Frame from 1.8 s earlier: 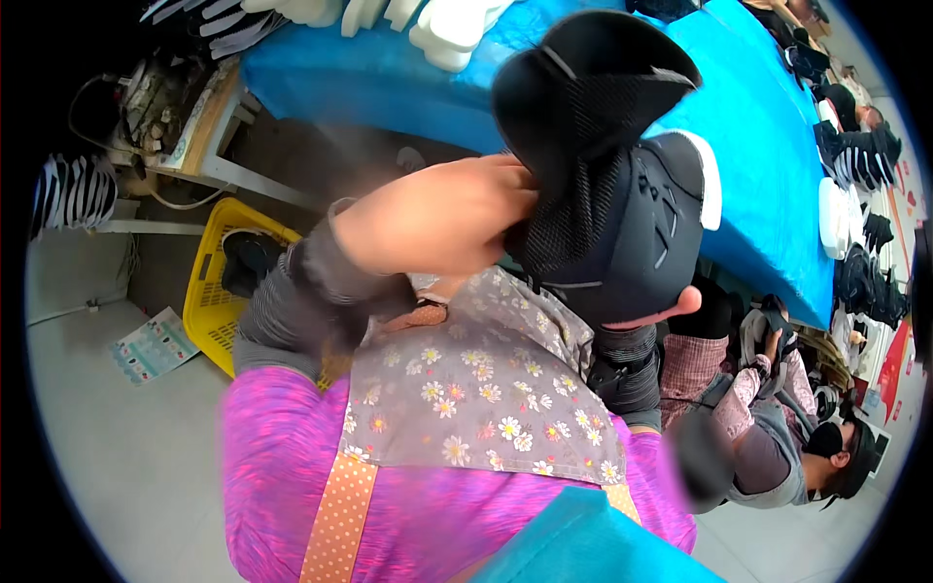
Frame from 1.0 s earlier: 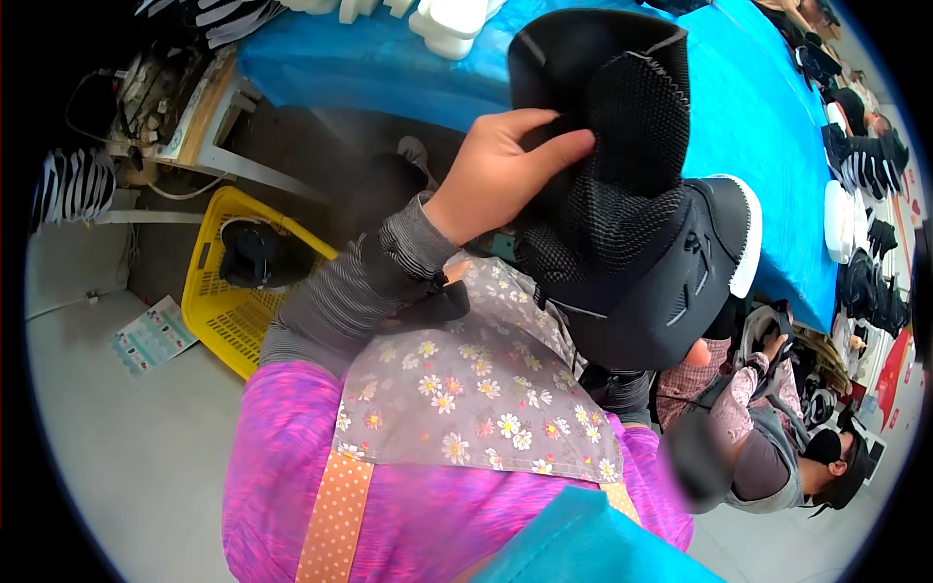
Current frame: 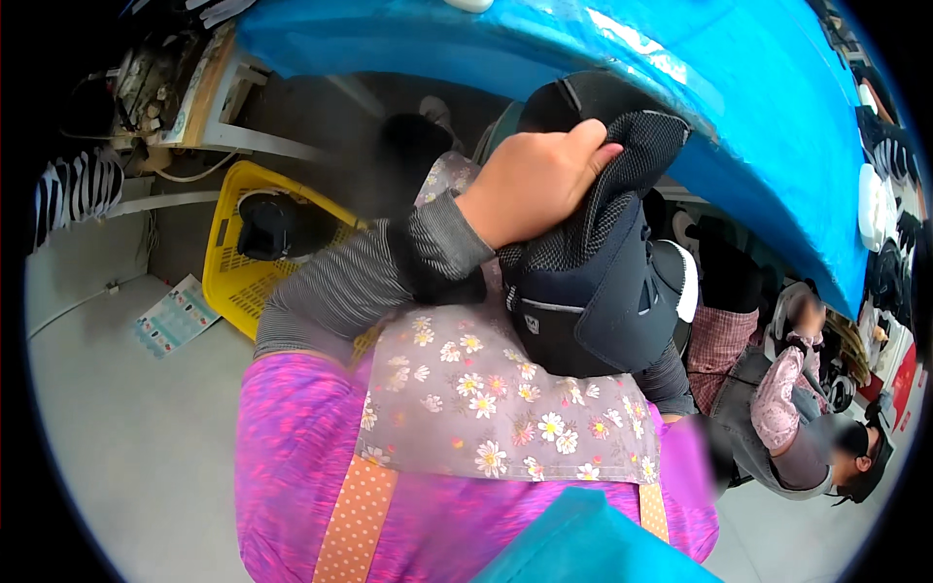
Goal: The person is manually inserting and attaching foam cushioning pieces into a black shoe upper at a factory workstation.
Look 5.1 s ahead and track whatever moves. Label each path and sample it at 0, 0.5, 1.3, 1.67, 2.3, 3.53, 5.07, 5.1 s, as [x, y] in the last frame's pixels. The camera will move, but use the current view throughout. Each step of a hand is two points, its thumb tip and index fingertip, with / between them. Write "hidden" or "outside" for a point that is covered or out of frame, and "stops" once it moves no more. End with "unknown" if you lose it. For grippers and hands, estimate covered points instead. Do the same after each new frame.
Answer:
black shoe upper with white toe trim: [595, 262] [586, 273] [581, 284] [602, 279] [612, 302] [610, 300] [610, 174] [612, 167]
left hand: [612, 154]/[585, 149] [594, 164]/[576, 140] [582, 190]/[559, 160] [585, 221]/[575, 194] [572, 328]/[581, 282] [535, 333]/[555, 305] [454, 147]/[556, 112] [459, 156]/[552, 117]
right hand: [702, 305]/[667, 212] [660, 282]/[630, 200] [655, 290]/[631, 218] [658, 293]/[638, 225] [606, 269]/[590, 211] [575, 263]/[566, 219] [714, 181]/[730, 185] [716, 178]/[733, 184]

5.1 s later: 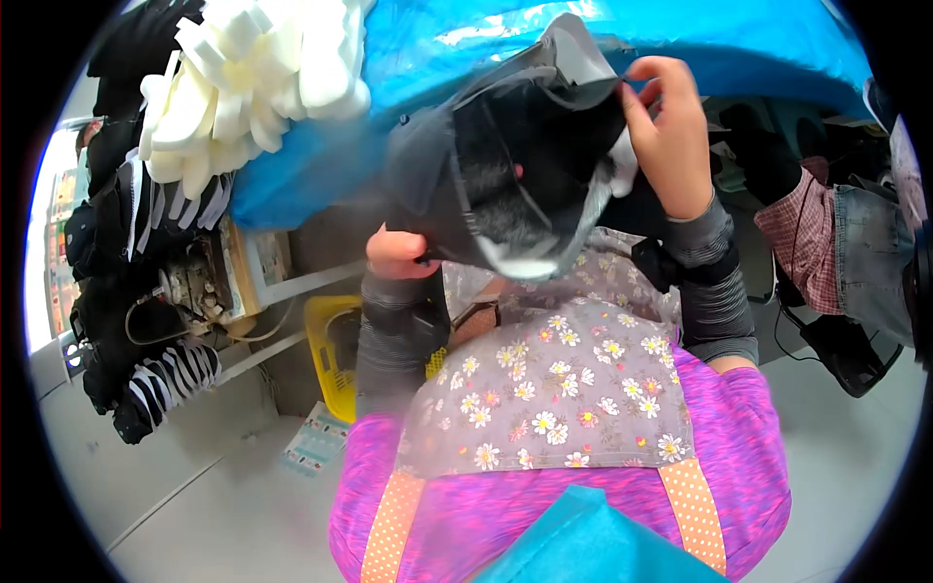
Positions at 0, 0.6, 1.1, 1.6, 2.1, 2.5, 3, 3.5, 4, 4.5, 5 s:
black shoe upper with white toe trim: [503, 163] [483, 126] [473, 117] [472, 143] [478, 150] [510, 212] [532, 275] [535, 278] [539, 279] stops
left hand: [385, 245]/[436, 162] [422, 248]/[419, 114] [431, 228]/[437, 144] [482, 253]/[473, 181] [453, 258]/[457, 186] [415, 205]/[385, 137] [511, 219]/[491, 221] [501, 227]/[517, 227] [514, 210]/[541, 203] stops
right hand: [618, 83]/[637, 75] [518, 221]/[534, 210] [482, 181]/[493, 164] [489, 131]/[484, 149] [491, 191]/[502, 201] [543, 216]/[540, 204] [541, 282]/[529, 272] [540, 240]/[538, 251] [553, 269]/[544, 256] [554, 256]/[546, 251] [556, 261]/[552, 266]

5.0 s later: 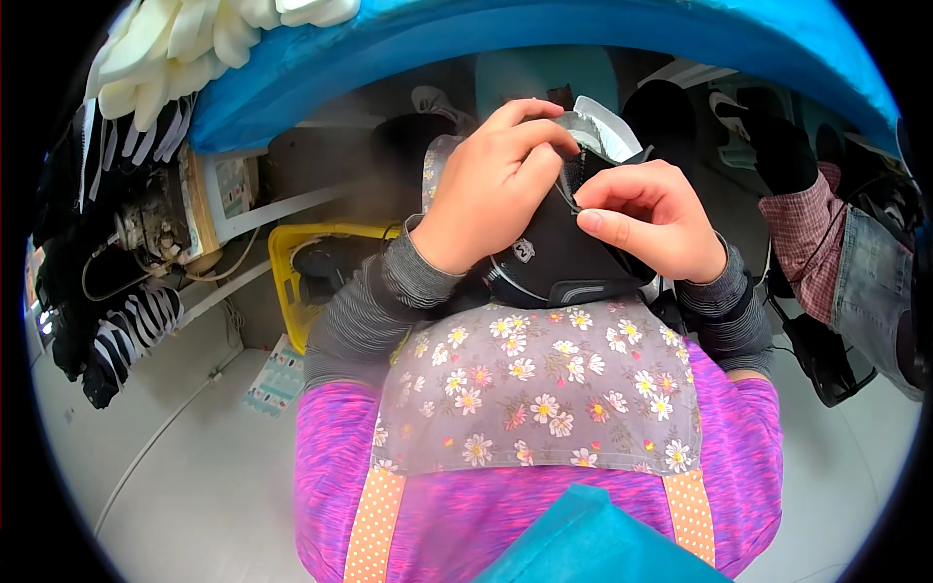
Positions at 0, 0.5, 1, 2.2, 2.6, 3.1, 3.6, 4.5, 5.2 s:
black shoe upper with white toe trim: [561, 233] [561, 236] [555, 231] [565, 198] [563, 222] [554, 237] [552, 235] [551, 241] [547, 246]
left hand: [541, 148]/[565, 149] [538, 154]/[564, 153] [573, 124]/[572, 101] [487, 206]/[521, 134] [485, 210]/[520, 134] [499, 204]/[530, 140] [483, 210]/[523, 150] [488, 191]/[525, 160] [499, 193]/[521, 161]
right hand: [583, 216]/[573, 220] [586, 207]/[573, 213] [575, 215]/[589, 219] [529, 272]/[535, 260] [515, 230]/[536, 211] [525, 189]/[547, 179] [540, 198]/[564, 195] [553, 198]/[573, 198] [531, 229]/[547, 211]

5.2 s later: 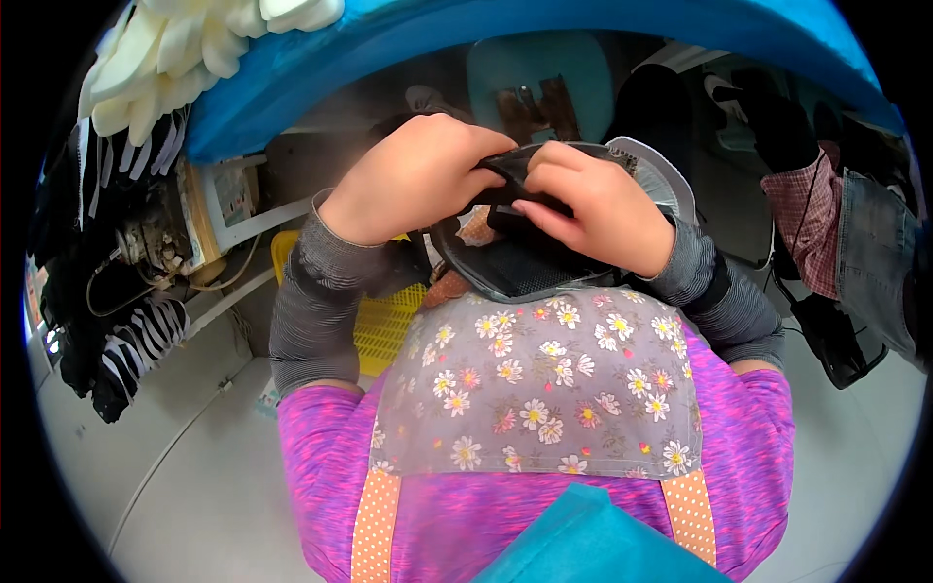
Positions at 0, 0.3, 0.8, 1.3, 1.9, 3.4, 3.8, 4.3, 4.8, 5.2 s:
black shoe upper with white toe trim: [542, 233] [543, 236] [535, 235] [531, 235] [531, 232] [526, 224] stops
left hand: [491, 183]/[511, 149] [488, 185]/[517, 146] [479, 203]/[518, 156] [492, 195]/[518, 161] [491, 191]/[513, 165] [489, 163]/[503, 145] [496, 155]/[502, 140] [491, 158]/[498, 143] [485, 161]/[494, 148] [484, 171]/[485, 148]
right hand: [526, 217]/[541, 198] [521, 221]/[520, 196] [517, 212]/[531, 202] [515, 195]/[539, 190] [524, 193]/[558, 184] [512, 204]/[525, 190] [523, 169]/[515, 162] [519, 181]/[526, 167] [531, 163]/[552, 159] [518, 165]/[542, 162]

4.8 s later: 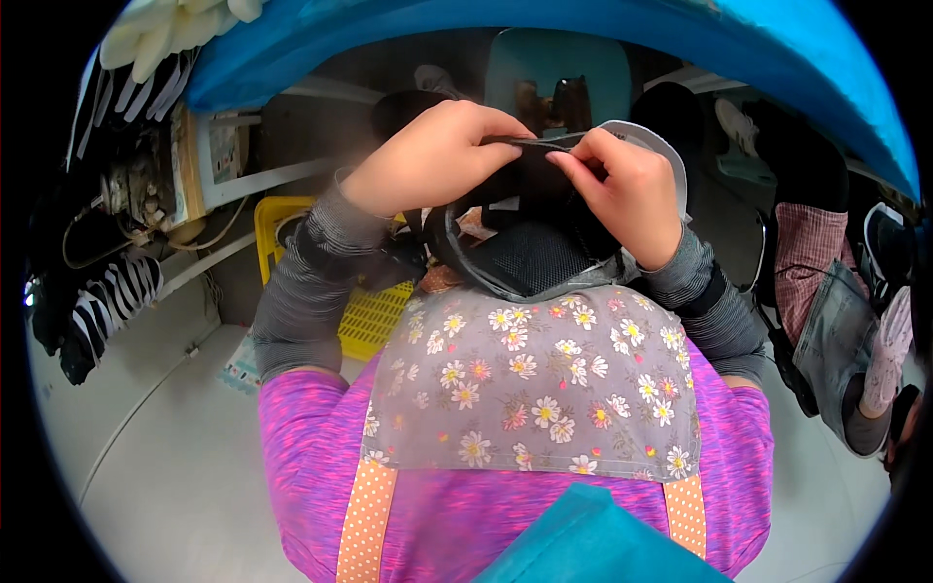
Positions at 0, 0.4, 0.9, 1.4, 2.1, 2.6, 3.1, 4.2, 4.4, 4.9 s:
black shoe upper with white toe trim: [536, 216] [541, 220] [537, 217] [528, 215] [538, 209] [531, 201] [542, 184] [375, 97] [388, 245] [405, 217]
left hand: [515, 153]/[522, 140] [512, 162]/[516, 139] [509, 165]/[544, 142] [525, 165]/[518, 136] [513, 173]/[517, 148] [514, 158]/[494, 140] [512, 161]/[492, 139] [406, 316]/[420, 266] [365, 218]/[351, 182] [385, 198]/[361, 191]
right hand: [561, 162]/[582, 162] [550, 162]/[575, 164] [573, 171]/[589, 172] [555, 162]/[584, 155] [577, 132]/[612, 136] [579, 134]/[611, 112] [604, 83]/[633, 73] [533, 98]/[531, 27] [472, 178]/[446, 142] [491, 173]/[467, 157]

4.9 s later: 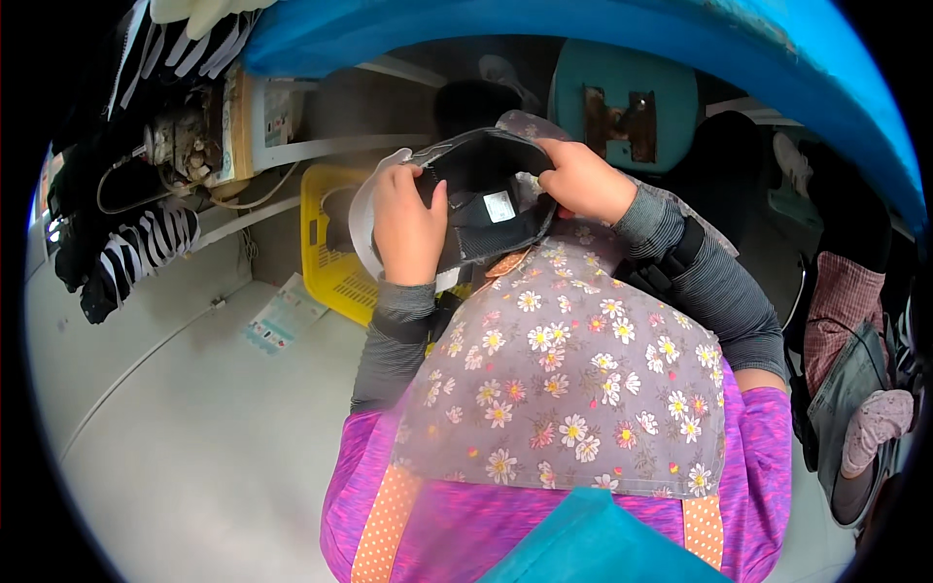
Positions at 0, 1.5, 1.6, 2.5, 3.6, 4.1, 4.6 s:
black shoe upper with white toe trim: [459, 207] [465, 219] [464, 219] [480, 225] [479, 223] [491, 184] [504, 189]
left hand: [441, 185]/[418, 175] [502, 171]/[479, 167] [505, 173]/[484, 165] [495, 166]/[478, 164] [480, 151]/[465, 153] [540, 226]/[504, 193] [495, 158]/[497, 141]
right hand: [551, 177]/[529, 156] [546, 175]/[528, 148] [546, 173]/[528, 145] [524, 162]/[519, 148] [516, 146]/[519, 132] [553, 140]/[555, 129] [574, 150]/[570, 126]

